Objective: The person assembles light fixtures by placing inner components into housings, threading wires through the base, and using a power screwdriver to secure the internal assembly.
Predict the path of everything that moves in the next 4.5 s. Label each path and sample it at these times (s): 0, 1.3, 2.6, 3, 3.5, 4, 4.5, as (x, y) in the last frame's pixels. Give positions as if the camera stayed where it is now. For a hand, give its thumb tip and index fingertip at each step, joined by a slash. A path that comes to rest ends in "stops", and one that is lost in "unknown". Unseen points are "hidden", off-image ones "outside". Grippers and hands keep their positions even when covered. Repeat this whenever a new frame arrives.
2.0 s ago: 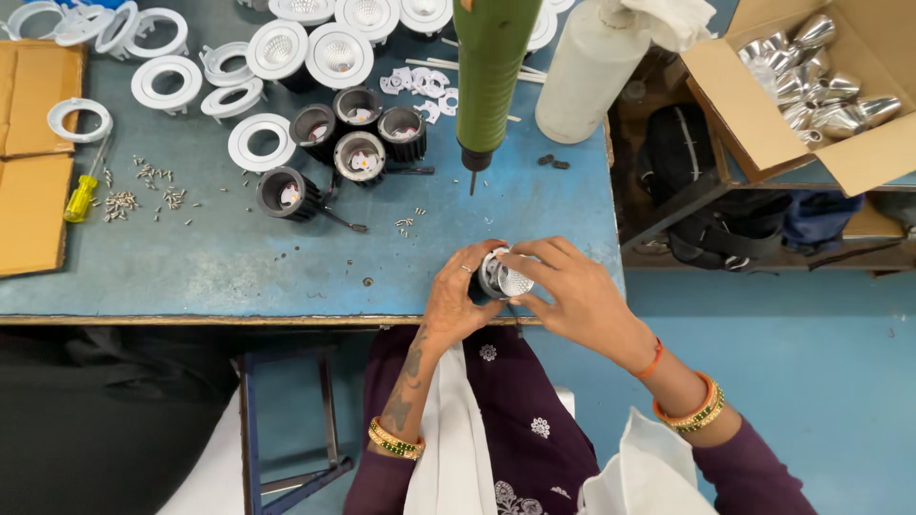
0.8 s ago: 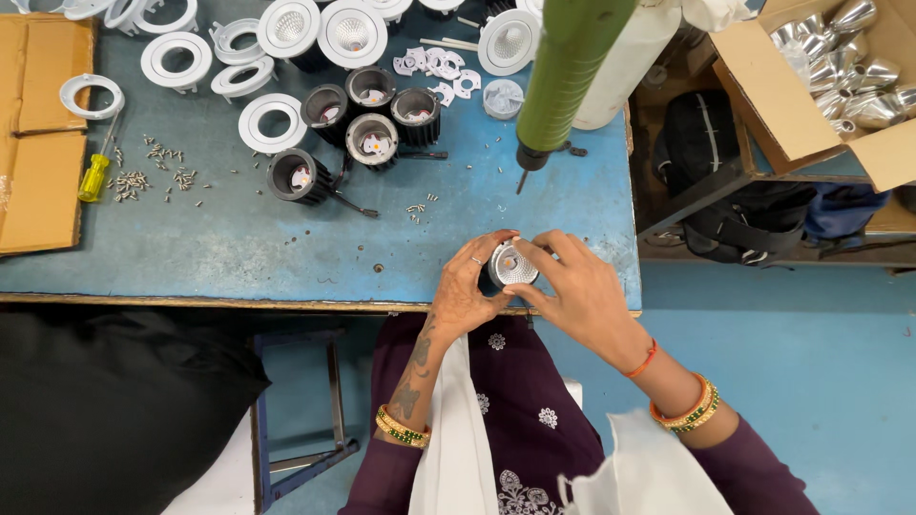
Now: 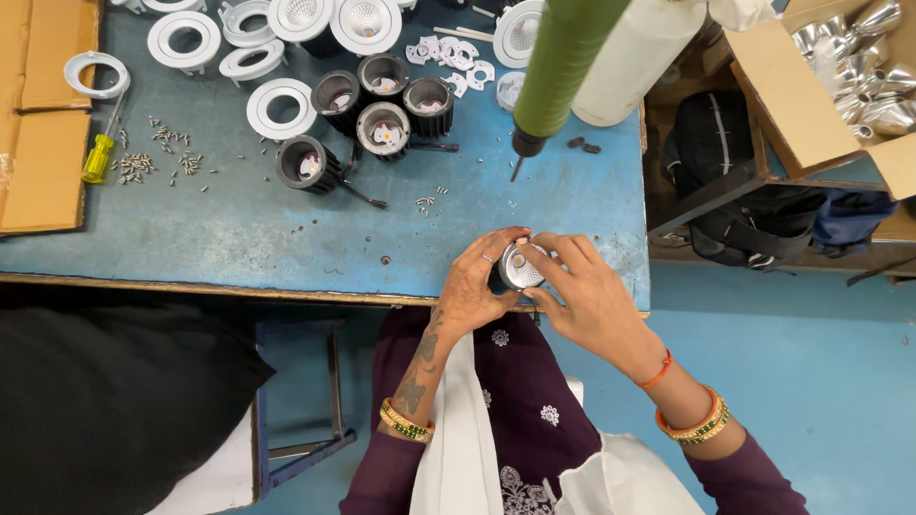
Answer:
black finned light housing with wire: (512, 270) (512, 262) (494, 243) (496, 237) (457, 246) stops
silver faceted reflector: (524, 265) (522, 255) (501, 235) (503, 228) (469, 237) (465, 242) (466, 232)
left hand: (521, 290)/(526, 230) (529, 282)/(519, 225) (520, 270)/(493, 209) (522, 267)/(483, 206) (479, 272)/(458, 216) (470, 272)/(456, 214) (473, 267)/(446, 213)
right hand: (531, 295)/(520, 247) (525, 282)/(532, 237) (546, 229)/(543, 216) (544, 229)/(541, 218) stops

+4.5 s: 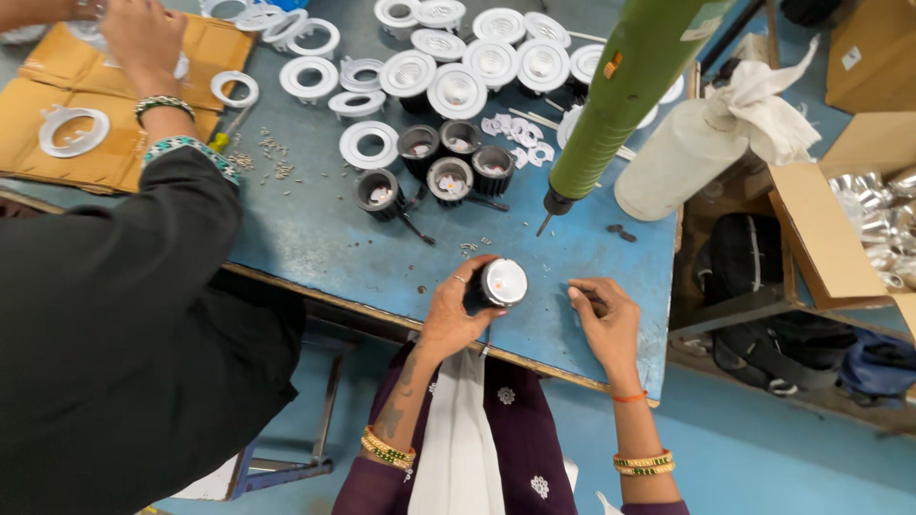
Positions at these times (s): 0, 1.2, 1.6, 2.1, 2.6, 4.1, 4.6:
black finned light housing with wire: (492, 288) (502, 279) (502, 279) (502, 279) (502, 279) (649, 298) (636, 291)
silver faceted reflector: (505, 282) (509, 272) (509, 272) (509, 272) (509, 272) (660, 282) (642, 274)
white trim ring: (369, 145) (380, 145) (364, 111) (377, 213) (448, 261) (457, 275) (471, 276)
left hand: (506, 313)/(494, 259) (364, 162)/(375, 153) (357, 145)/(365, 120) (364, 235)/(377, 213) (423, 256)/(448, 264) (480, 304)/(438, 250) (486, 306)/(454, 249)
right hand: (573, 290)/(573, 284) (579, 282)/(578, 279) (579, 281)/(577, 278) (576, 286)/(575, 280) (492, 310)/(525, 243) (645, 301)/(649, 275) (621, 296)/(638, 265)

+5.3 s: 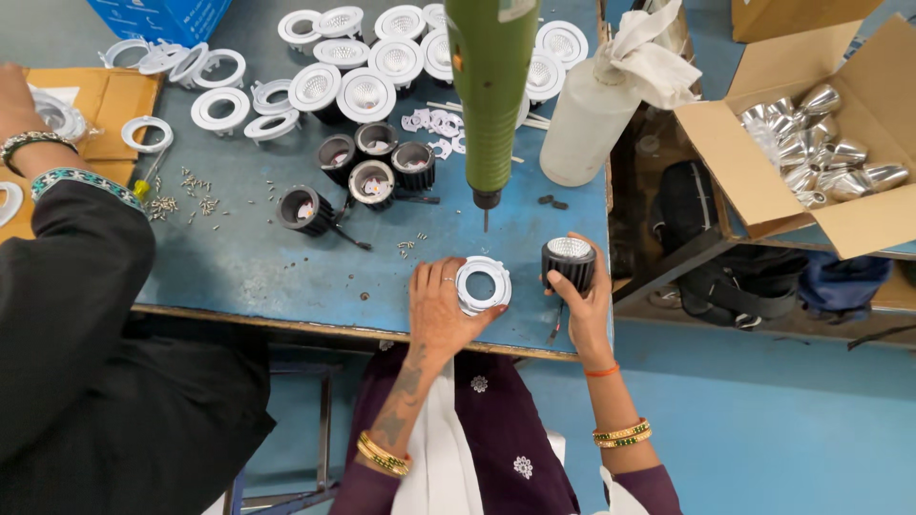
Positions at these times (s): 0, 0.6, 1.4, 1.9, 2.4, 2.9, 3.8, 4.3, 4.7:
black finned light housing with wire: (568, 267) (566, 265) (566, 265) (563, 266) (555, 262) (540, 266) (500, 273) (484, 273) (474, 283)
silver faceted reflector: (568, 249) (566, 248) (565, 246) (562, 247) (552, 244) (529, 257) hidden hidden hidden
white trim ring: (482, 285) (487, 295) (490, 302) (487, 291) (479, 286) (476, 291) stops
left hand: (500, 308)/(464, 262) (479, 335)/(472, 244) (487, 342)/(489, 246) (497, 322)/(481, 245) (491, 319)/(473, 240) (484, 324)/(467, 242) (487, 324)/(460, 239) stops
right hand: (550, 273)/(569, 236) (547, 273)/(567, 235) (547, 273)/(566, 234) (543, 274)/(562, 235) (537, 272)/(557, 230) (529, 288)/(540, 242) (493, 308)/(484, 247) (505, 285)/(462, 269) (481, 309)/(457, 263)

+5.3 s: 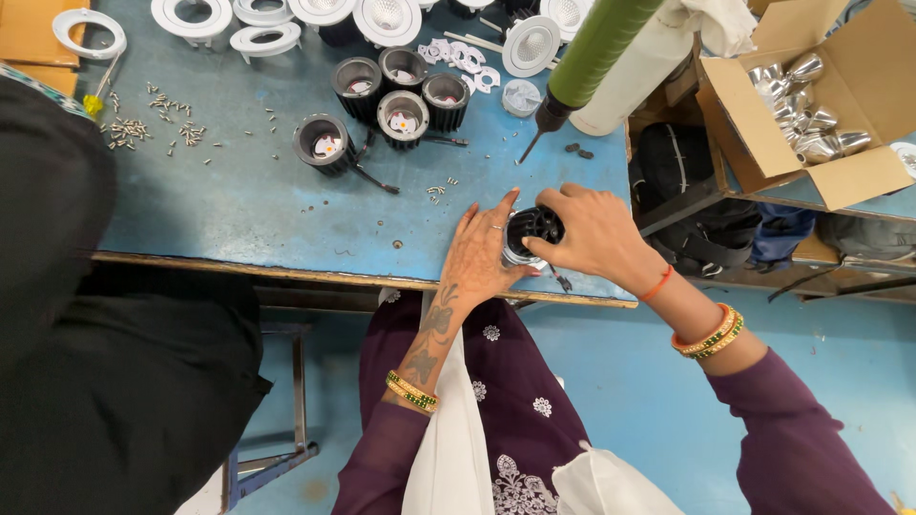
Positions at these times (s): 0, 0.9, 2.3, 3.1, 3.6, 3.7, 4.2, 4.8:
black finned light housing with wire: (534, 233) (530, 238) (529, 237) (529, 238) (531, 236) (531, 236) (552, 231) (536, 237)
left hand: (537, 278)/(513, 187) (540, 281)/(506, 185) (539, 282)/(506, 186) (541, 280)/(509, 185) (526, 276)/(505, 185) (493, 265)/(496, 187) (580, 252)/(561, 197) (548, 259)/(544, 203)
right hand: (530, 243)/(546, 211) (544, 265)/(515, 227) (544, 265)/(511, 222) (542, 267)/(512, 225) (539, 281)/(579, 182) (537, 282)/(579, 189) (533, 277)/(574, 192) (535, 274)/(576, 194)

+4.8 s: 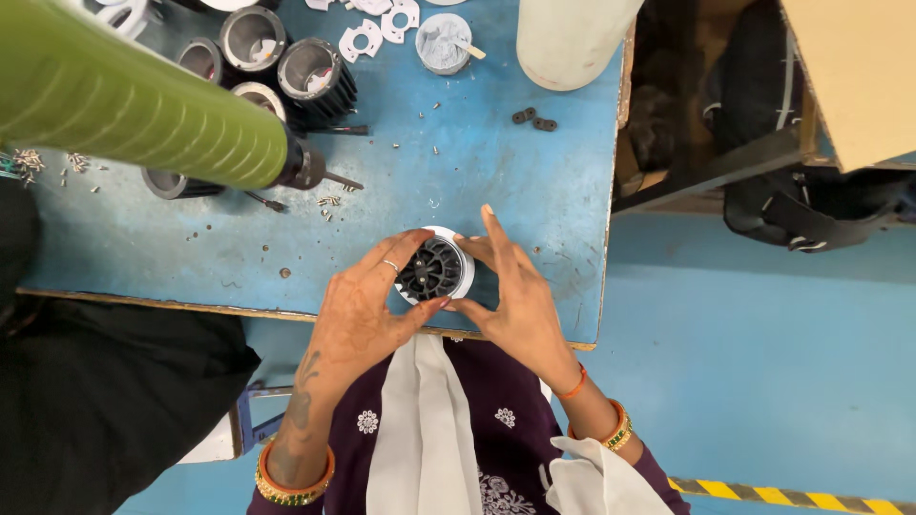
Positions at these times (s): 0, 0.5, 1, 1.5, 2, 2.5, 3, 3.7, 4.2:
green power screwdriver: (122, 107) (122, 107) (122, 107) (122, 107) outside (508, 12) (521, 37) (378, 92) (280, 61)
small metal screw: hidden hidden hidden hidden hidden hidden (307, 184) (316, 222) (334, 240)
left hand: (442, 300)/(429, 229) (442, 301)/(425, 229) (444, 306)/(423, 231) (303, 211)/(305, 199) (330, 194)/(328, 189) (341, 196)/(333, 193) (308, 178)/(309, 177) (302, 222)/(332, 256) (324, 231)/(340, 267)
right hand: (446, 307)/(490, 208) (443, 307)/(484, 207) (443, 311)/(486, 211) (460, 231)/(512, 93) outside (259, 72)/outside (273, 121)/outside unknown

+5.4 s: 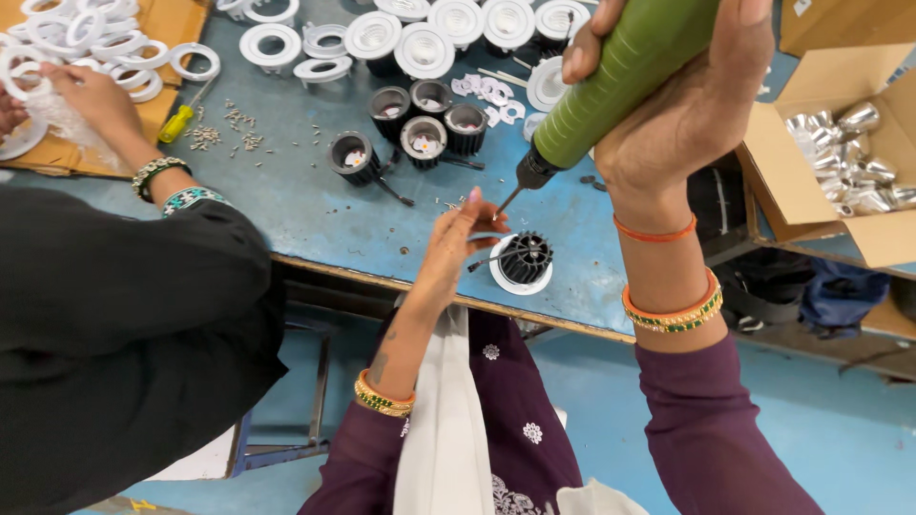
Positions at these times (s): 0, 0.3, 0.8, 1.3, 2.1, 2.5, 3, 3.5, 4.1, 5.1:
green power screwdriver: (625, 72) (668, 102) (689, 125) (650, 127) (647, 134) (641, 135) (631, 141) (609, 141) (642, 144) (767, 145)
small metal screw: (495, 217) (571, 208) (642, 222) hidden hidden hidden hidden hidden hidden hidden
left hand: (471, 194)/(498, 217) (511, 240)/(502, 234) (535, 273)/(526, 229) (535, 273)/(529, 226) (534, 271)/(528, 225) (535, 270)/(529, 222) (535, 269)/(529, 221) (536, 273)/(526, 231) (532, 273)/(530, 230) (445, 202)/(444, 197)
right hand: (759, 20)/(641, 33) (807, 46)/(707, 49) (748, 120)/(681, 92) (702, 160)/(623, 124) (689, 168)/(613, 135) (675, 172)/(605, 140) (666, 179)/(596, 142) (648, 182)/(581, 152) (658, 185)/(610, 134) (803, 173)/(733, 137)

